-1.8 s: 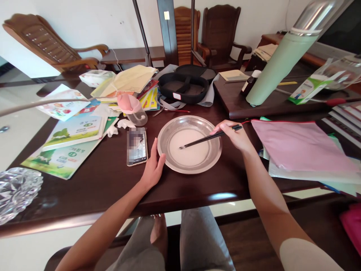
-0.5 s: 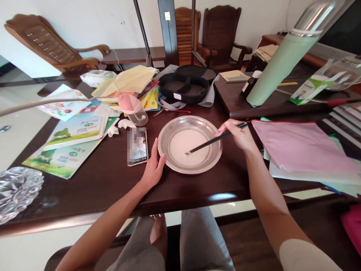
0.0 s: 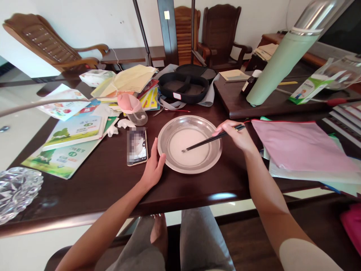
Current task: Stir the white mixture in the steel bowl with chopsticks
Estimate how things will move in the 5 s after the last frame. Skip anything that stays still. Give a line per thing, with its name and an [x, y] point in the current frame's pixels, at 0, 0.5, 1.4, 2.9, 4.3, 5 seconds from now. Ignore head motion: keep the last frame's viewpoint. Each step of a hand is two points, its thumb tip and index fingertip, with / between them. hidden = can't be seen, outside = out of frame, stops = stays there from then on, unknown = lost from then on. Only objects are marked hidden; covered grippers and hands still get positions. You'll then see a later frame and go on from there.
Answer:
pair of black chopsticks: [213, 138] [212, 139] [218, 138] [217, 139] [210, 140] [224, 135]
right hand: [222, 124]/[216, 131] [220, 125]/[215, 131] [226, 121]/[220, 131] [224, 122]/[219, 131] [220, 126]/[216, 133] [230, 118]/[224, 127]

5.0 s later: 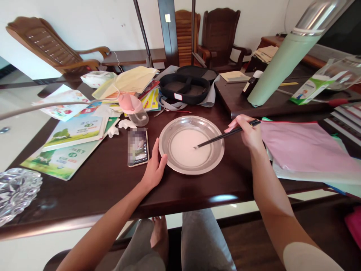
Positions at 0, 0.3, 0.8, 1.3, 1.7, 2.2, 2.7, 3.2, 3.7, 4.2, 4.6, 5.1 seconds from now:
pair of black chopsticks: [227, 135] [219, 133] [225, 133] [227, 135] [228, 134] [226, 136] [223, 139] [217, 139] [213, 139] [216, 136] [215, 138] [217, 133]
right hand: [233, 117]/[227, 127] [228, 120]/[223, 128] [232, 118]/[226, 126] [233, 117]/[227, 127] [234, 116]/[228, 126] [233, 117]/[227, 127] [230, 119]/[224, 129] [226, 122]/[221, 131] [223, 124]/[218, 131] [225, 122]/[220, 129] [225, 123]/[219, 129] [227, 121]/[222, 127]

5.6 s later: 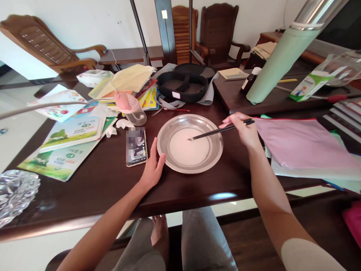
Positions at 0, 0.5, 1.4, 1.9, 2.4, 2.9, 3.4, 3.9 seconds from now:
pair of black chopsticks: [221, 130] [225, 131] [226, 131] [227, 134] [221, 137] [216, 137] [212, 137] [215, 133]
right hand: [230, 116]/[224, 123] [232, 114]/[225, 123] [232, 114]/[227, 124] [232, 114]/[226, 125] [228, 118]/[222, 127] [224, 119]/[220, 129] [223, 121]/[218, 128] [226, 118]/[220, 125]

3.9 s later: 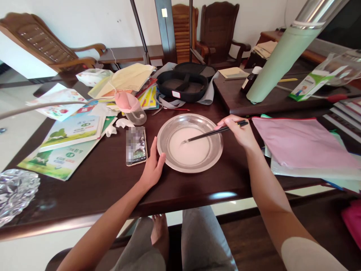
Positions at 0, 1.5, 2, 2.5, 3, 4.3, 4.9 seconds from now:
pair of black chopsticks: [215, 132] [225, 134] [218, 136] [214, 135] [216, 130] [221, 128] [223, 135]

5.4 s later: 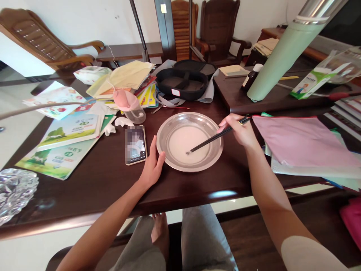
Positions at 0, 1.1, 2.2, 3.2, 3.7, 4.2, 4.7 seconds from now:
pair of black chopsticks: [218, 135] [220, 127] [217, 134] [211, 136] [210, 136] [212, 137] [215, 136]
right hand: [226, 116]/[220, 125] [229, 113]/[223, 121] [225, 116]/[219, 126] [220, 121]/[215, 127] [219, 122]/[214, 130] [220, 121]/[215, 129] [223, 120]/[217, 129]

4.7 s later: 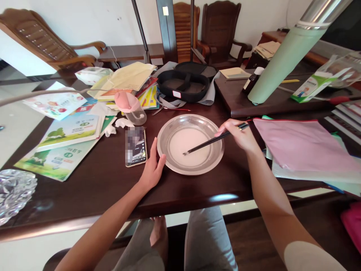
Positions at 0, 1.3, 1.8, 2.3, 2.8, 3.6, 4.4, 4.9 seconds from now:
pair of black chopsticks: [216, 139] [221, 132] [224, 134] [223, 136] [220, 138] [223, 135] [222, 133] [222, 136]
right hand: [224, 123]/[219, 132] [230, 117]/[224, 126] [232, 116]/[225, 124] [229, 118]/[223, 126] [227, 120]/[221, 128] [231, 117]/[224, 125] stops

